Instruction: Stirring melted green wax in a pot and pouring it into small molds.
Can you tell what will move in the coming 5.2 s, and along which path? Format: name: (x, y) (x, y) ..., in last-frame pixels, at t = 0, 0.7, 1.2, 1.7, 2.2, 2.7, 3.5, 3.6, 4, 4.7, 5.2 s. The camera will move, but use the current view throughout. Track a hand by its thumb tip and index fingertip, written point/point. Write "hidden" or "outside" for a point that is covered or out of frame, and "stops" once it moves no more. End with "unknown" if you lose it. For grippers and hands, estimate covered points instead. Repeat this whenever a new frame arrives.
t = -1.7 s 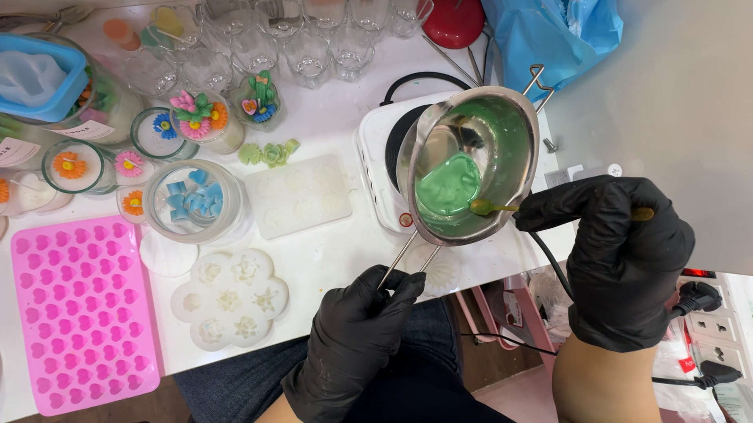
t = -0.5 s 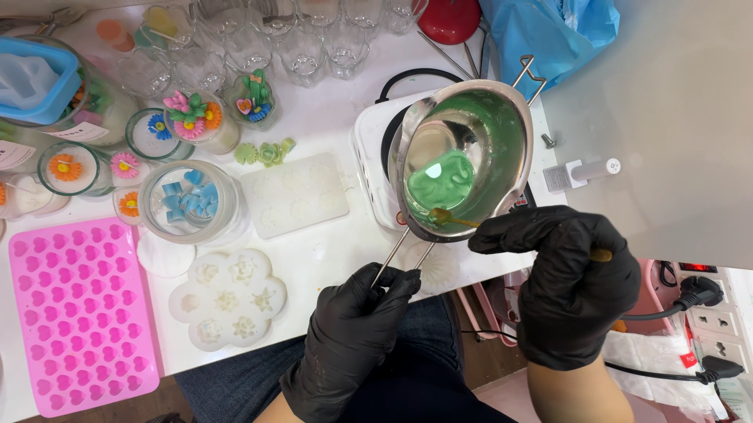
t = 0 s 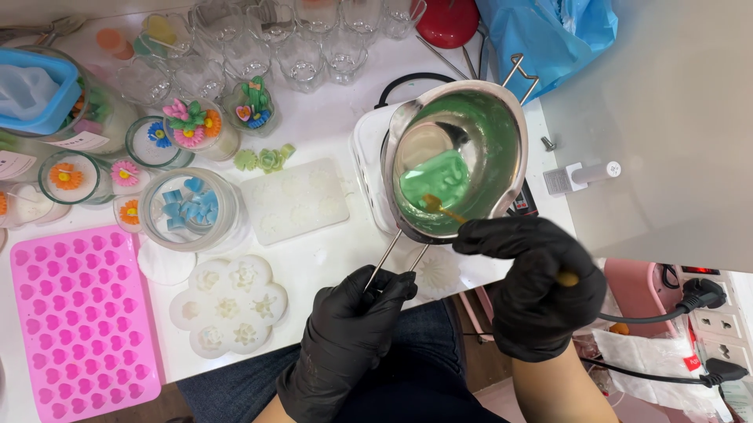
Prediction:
long gold stirring spoon: (488, 234) (463, 247) (526, 176) (497, 178) (497, 166) stops
left hand: (406, 289)/(406, 284) (406, 291)/(407, 289) (402, 283)/(421, 290) (392, 276)/(424, 274) (364, 273)/(401, 254) (263, 270)/(349, 256) (326, 251)/(370, 257) stops
right hand: (541, 247)/(518, 245) (526, 288)/(469, 250) (552, 166)/(540, 166) (504, 183)/(504, 164) (563, 169)/(610, 112) (477, 241)/(479, 232) (477, 229)/(466, 242) (477, 229)/(466, 242) (481, 235)/(472, 239) (478, 234)/(470, 234) (475, 232)/(469, 232)

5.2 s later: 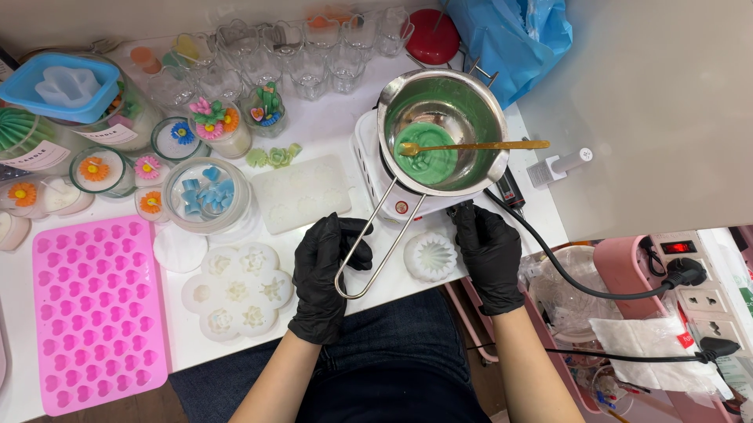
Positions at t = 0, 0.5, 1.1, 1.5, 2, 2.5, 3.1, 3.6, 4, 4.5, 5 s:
left hand: (331, 223)/(364, 228) (331, 223)/(363, 227) (330, 223)/(361, 226) (330, 221)/(360, 226) (329, 220)/(358, 223) (328, 220)/(357, 222) (328, 220)/(358, 223) (328, 220)/(357, 223) (327, 220)/(357, 224) (327, 221)/(356, 226) (344, 210)/(397, 255)
right hand: (461, 212)/(457, 216) (461, 210)/(458, 215) (459, 210)/(460, 212) (458, 210)/(459, 210) (457, 210)/(459, 211) (458, 209)/(458, 212) (455, 209)/(455, 218) (457, 215)/(473, 207) (452, 208)/(462, 210) (451, 211)/(466, 219) (440, 225)/(464, 219)

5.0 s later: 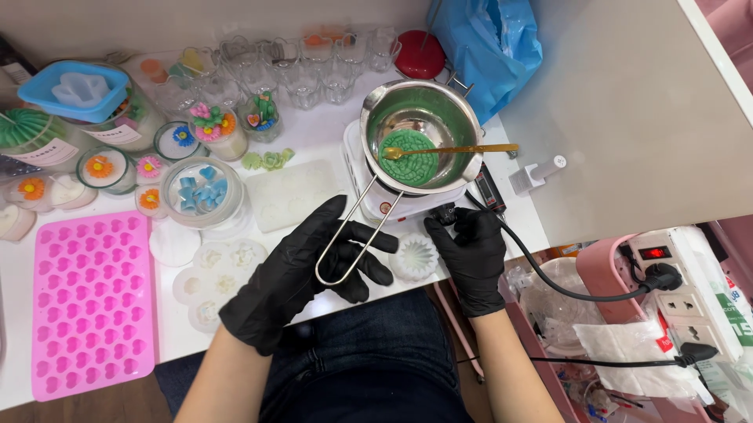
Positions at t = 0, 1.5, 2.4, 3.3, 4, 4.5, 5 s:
stainless steel melting pot with wire handle: (420, 137) (355, 296) (178, 266) (156, 263) (161, 256) stops
long gold stirring spoon: (452, 149) (346, 323) (272, 271) (238, 260) stops
black hot plate knob: (444, 215) (448, 198) stops
left hand: (334, 201)/(385, 245) outside (183, 420)/(195, 415) (171, 391)/(175, 395) (171, 390)/(160, 400) (174, 390)/(156, 400) (172, 389)/(153, 412)
right hand: (431, 223)/(455, 217) (389, 316)/(376, 296) (312, 260)/(305, 247) (274, 257)/(264, 240) stops

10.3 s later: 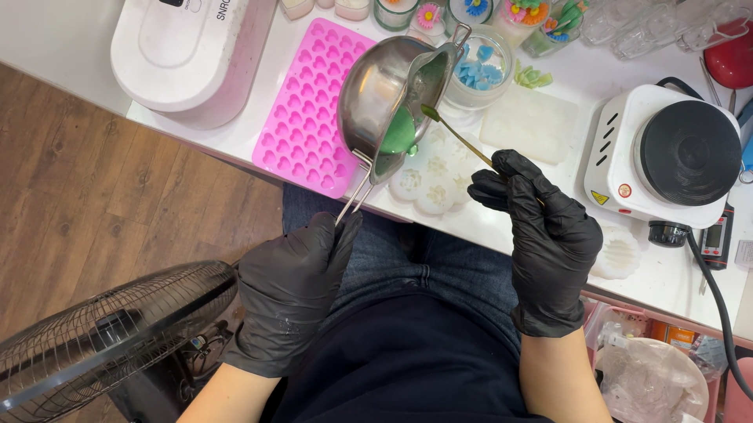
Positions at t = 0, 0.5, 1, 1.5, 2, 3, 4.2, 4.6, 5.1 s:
stainless steel melting pot with wire handle: (395, 106) (395, 106) (396, 106) (398, 106) (396, 105) (399, 101) (390, 97) (382, 95) (365, 97)
long gold stirring spoon: (482, 156) (483, 157) (480, 158) (481, 159) (481, 158) (480, 157) (477, 159) (483, 158) (490, 142)
left hand: (350, 225)/(323, 244) (349, 229)/(324, 241) (351, 226)/(323, 243) (352, 227)/(324, 241) (351, 230)/(325, 241) (349, 227)/(323, 241) (348, 223)/(331, 226) (342, 220)/(333, 221) (329, 222)/(326, 227)
right hand: (511, 186)/(512, 157) (511, 186)/(512, 157) (508, 187)/(508, 158) (508, 189)/(509, 158) (510, 188)/(509, 158) (509, 188)/(509, 158) (508, 187)/(506, 159) (513, 186)/(511, 156) (544, 159)/(525, 138)

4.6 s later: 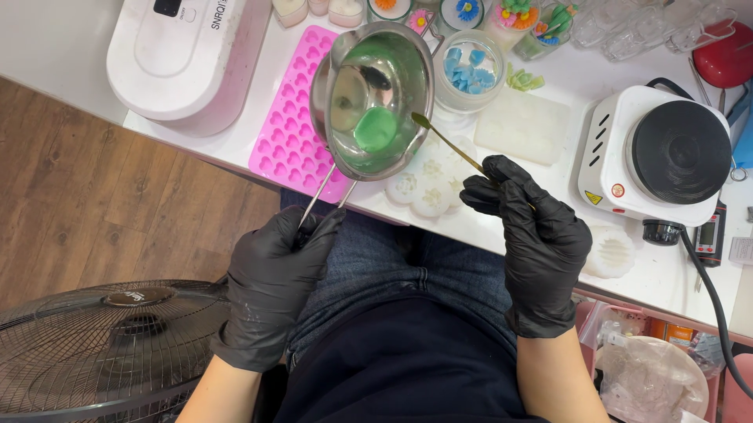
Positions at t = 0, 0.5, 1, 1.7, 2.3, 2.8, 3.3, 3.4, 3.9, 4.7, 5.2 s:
stainless steel melting pot with wire handle: (373, 101) (357, 103) (313, 91) (301, 92) (288, 125) (287, 149) (290, 148) (290, 147) (295, 144) (298, 144) (302, 143)
long gold stirring spoon: (473, 162) (479, 146) (472, 108) (395, 114) (394, 128) (388, 140) stops
left hand: (336, 225)/(327, 226) (323, 227)/(320, 232) (290, 231)/(291, 235) (290, 224)/(275, 242) (266, 253)/(245, 262) (258, 268)/(239, 272) (259, 270)/(236, 278) (259, 270)/(237, 279) (263, 266)/(237, 280) (265, 267)/(238, 285) (268, 267)/(240, 289)
right hand: (503, 189)/(501, 160) (532, 162)/(514, 142) (549, 92)/(521, 102) (432, 103)/(417, 103) (437, 122)/(420, 118) (432, 137)/(414, 129) stops

